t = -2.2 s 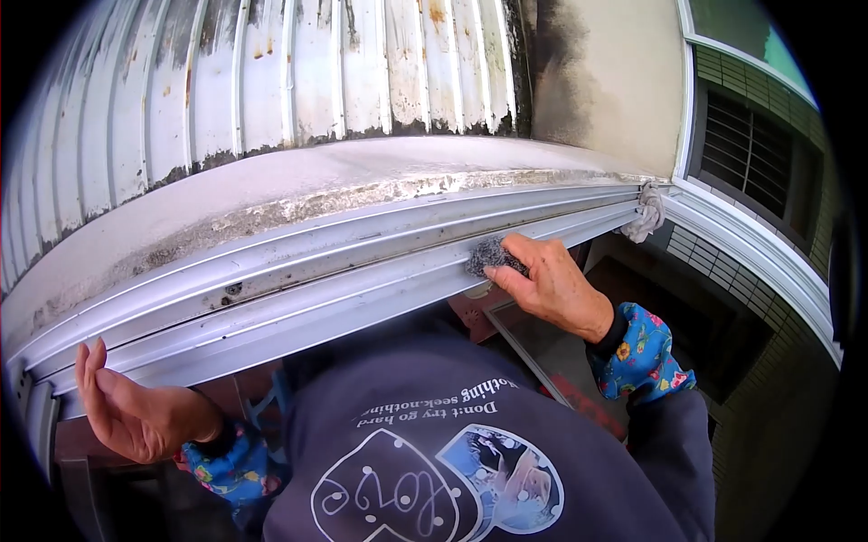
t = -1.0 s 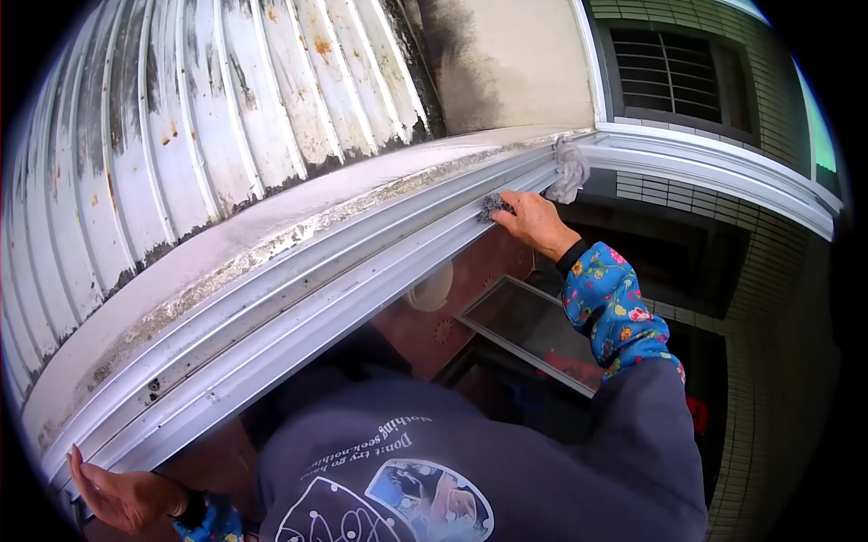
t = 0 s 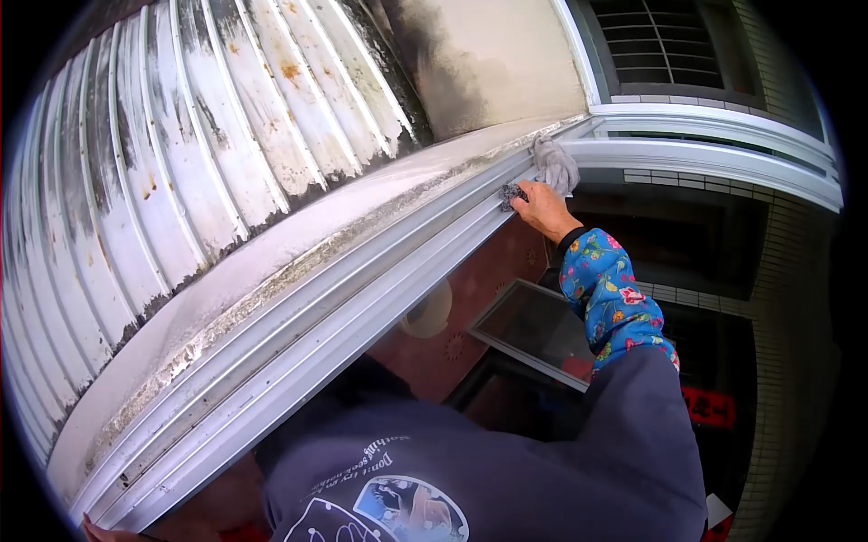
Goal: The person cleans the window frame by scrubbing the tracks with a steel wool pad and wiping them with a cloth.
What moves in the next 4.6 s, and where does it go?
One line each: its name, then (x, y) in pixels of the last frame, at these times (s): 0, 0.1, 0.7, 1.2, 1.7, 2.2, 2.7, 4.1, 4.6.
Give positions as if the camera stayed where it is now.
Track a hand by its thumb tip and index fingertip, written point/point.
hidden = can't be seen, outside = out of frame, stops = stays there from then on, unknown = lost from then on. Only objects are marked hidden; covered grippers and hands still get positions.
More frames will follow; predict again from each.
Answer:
steel wool pad: (511, 195) (530, 182) (515, 194) (516, 190) (536, 171) (533, 154) (513, 157) (489, 171) (585, 269)
right hand: (513, 200)/(520, 197) (529, 185)/(535, 183) (519, 197)/(527, 196) (518, 194)/(526, 194) (534, 174)/(542, 174) (534, 158)/(540, 154) (512, 164)/(519, 158) (489, 177)/(494, 174) (587, 272)/(580, 268)

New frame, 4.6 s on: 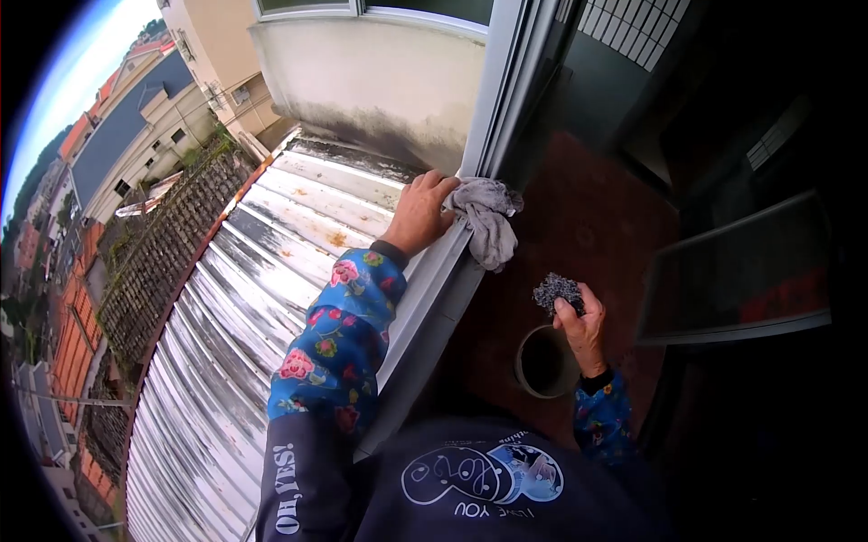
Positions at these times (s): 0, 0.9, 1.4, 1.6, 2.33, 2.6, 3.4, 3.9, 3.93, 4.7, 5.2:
steel wool pad: (557, 294) (456, 195) (460, 183) (465, 179) (470, 188) (475, 178) (451, 199) (452, 234) (456, 244) (434, 245) (460, 191)
gray cloth: (487, 217) (222, 456) (256, 533) (255, 527) (249, 525) (252, 524) (255, 525) (255, 525) (255, 525) (255, 525) hidden
left hand: (447, 212)/(455, 185) (196, 465)/(188, 463) outside/(237, 540) (246, 539)/(235, 531) (247, 541)/(232, 531) (247, 539)/(234, 530) outside/(235, 529) (216, 522)/(209, 512) (211, 517)/(204, 507) (428, 235)/(426, 226) (455, 195)/(455, 195)
right hand: (557, 299)/(556, 295) (456, 203)/(466, 195) (465, 188)/(468, 178) (468, 182)/(471, 177) (474, 187)/(476, 184) (479, 179)/(476, 172) (447, 199)/(456, 197) (452, 242)/(449, 245) (460, 247)/(453, 250) (447, 271)/(447, 235) (529, 238)/(527, 225)

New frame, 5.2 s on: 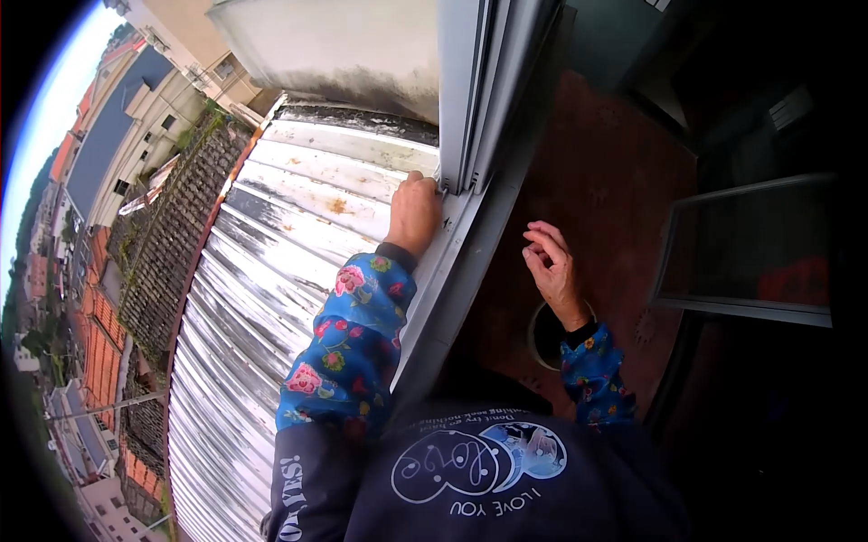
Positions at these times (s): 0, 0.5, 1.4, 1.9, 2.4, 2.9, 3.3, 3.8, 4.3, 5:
steel wool pad: (439, 190) (433, 207) (440, 202) (418, 236) (429, 246) (438, 197) (439, 218) (437, 198) (409, 246) (413, 233)
left hand: (434, 196)/(434, 195) (434, 214)/(432, 207) (436, 209)/(441, 194) (412, 238)/(420, 228) (423, 249)/(432, 233) (442, 204)/(430, 182) (434, 216)/(441, 208) (435, 204)/(432, 193) (399, 247)/(405, 238) (408, 233)/(414, 228)
right hand: (527, 249)/(525, 233) (509, 188)/(518, 163) (544, 222)/(551, 203) (562, 252)/(565, 238) (569, 281)/(570, 270) (569, 290)/(568, 280) (579, 343)/(580, 332) (585, 325)/(582, 317) (587, 300)/(582, 297) (586, 297)/(582, 294)

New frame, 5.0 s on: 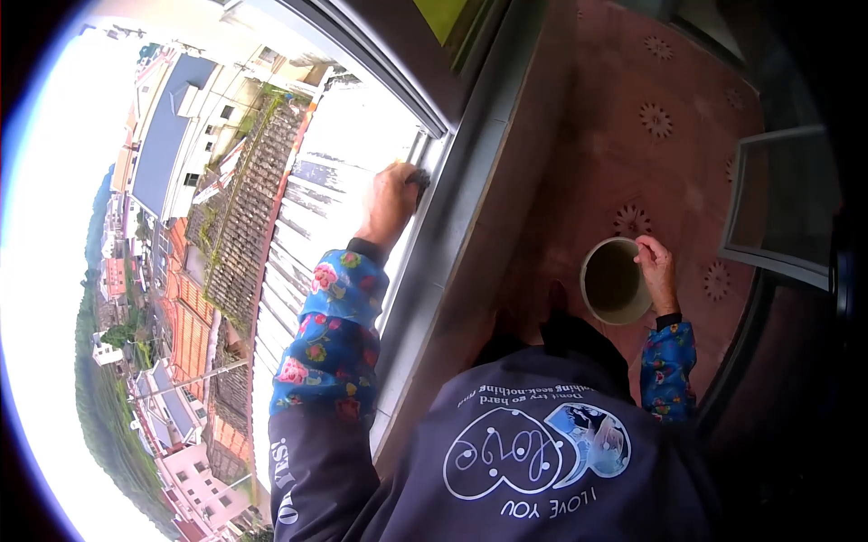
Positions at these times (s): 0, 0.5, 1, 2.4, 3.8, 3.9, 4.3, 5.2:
steel wool pad: (418, 179) (422, 185) (419, 213) (453, 186) (426, 206) (435, 181) (375, 336) (378, 285)
left hand: (411, 180)/(418, 174) (418, 186)/(421, 180) (413, 210)/(419, 206) (444, 187)/(440, 181) (420, 211)/(415, 208) (429, 188)/(422, 187) (374, 340)/(370, 337) (376, 282)/(369, 283)
right hand: (641, 244)/(636, 240) (646, 248)/(641, 245) (647, 255)/(642, 252) (630, 307)/(627, 303) (609, 282)/(605, 279) (612, 284)/(609, 280) (613, 290)/(609, 286) (608, 301)/(606, 297)

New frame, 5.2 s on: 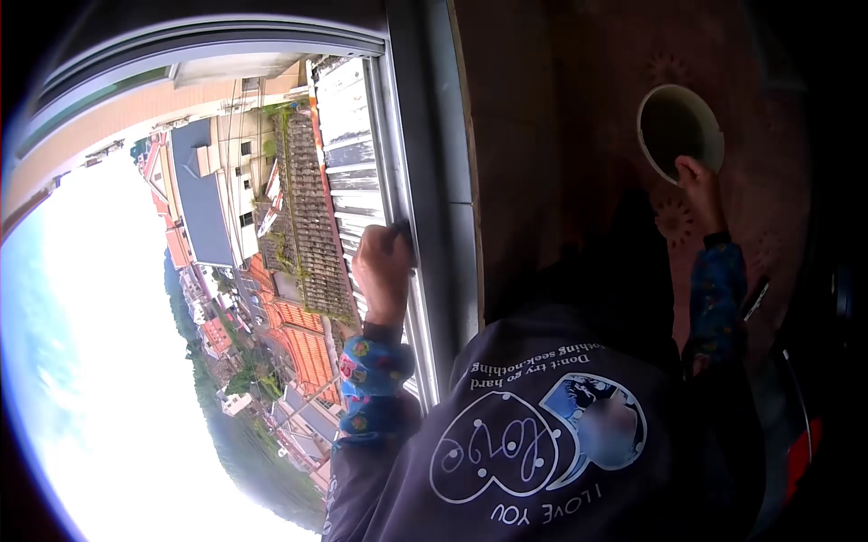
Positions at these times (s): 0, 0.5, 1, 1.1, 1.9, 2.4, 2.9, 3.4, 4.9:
steel wool pad: (401, 238) (384, 126) (381, 127) (378, 125) (410, 342) (394, 277) (394, 307) (396, 280) (371, 162)
left hand: (398, 236)/(391, 240) (381, 125)/(375, 132) (380, 131)/(375, 129) (372, 129)/(369, 124) (413, 354)/(404, 334) (398, 281)/(391, 276) (403, 326)/(392, 298) (398, 283)/(392, 273) (368, 172)/(365, 166)
right hand: (678, 162)/(674, 158) (701, 164)/(694, 162) (681, 153)/(674, 154) (679, 153)/(673, 153) (666, 165)/(662, 164) (681, 177)/(677, 177) (677, 179)/(671, 177) (692, 201)/(682, 192) (691, 193)/(683, 193)

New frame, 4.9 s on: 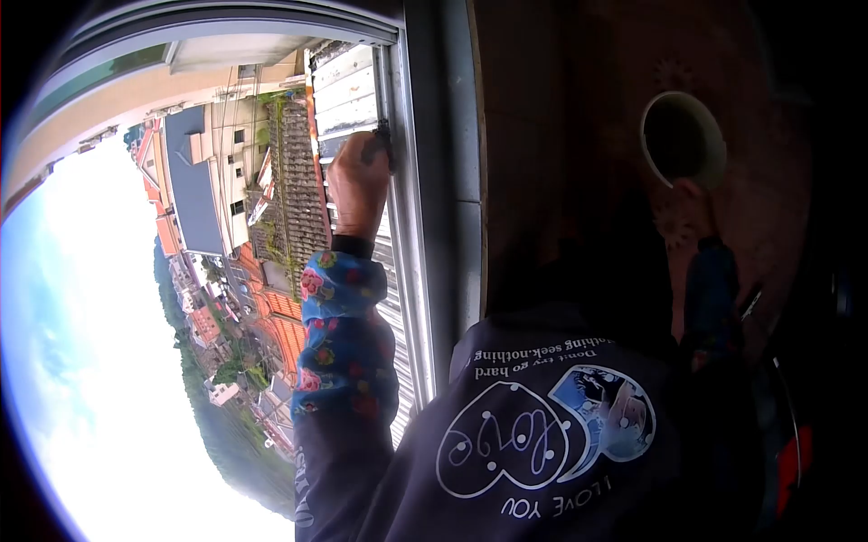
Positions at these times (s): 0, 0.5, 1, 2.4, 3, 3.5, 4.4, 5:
steel wool pad: (380, 141) (371, 207) (353, 85) (365, 96) (357, 152) (682, 98) hidden hidden
left hand: (376, 150)/(374, 144) (371, 204)/(367, 198) (355, 95)/(354, 90) (366, 96)/(364, 93) (356, 151)/(357, 144) (662, 148)/(642, 97) (419, 419)/(399, 420) (427, 440)/(410, 449)
right hand: (678, 187)/(671, 187) (679, 185)/(672, 184) (682, 172)/(676, 171) (700, 172)/(697, 178) (694, 172)/(691, 171) (717, 181)/(713, 183) (417, 321)/(418, 319) (408, 428)/(408, 421)

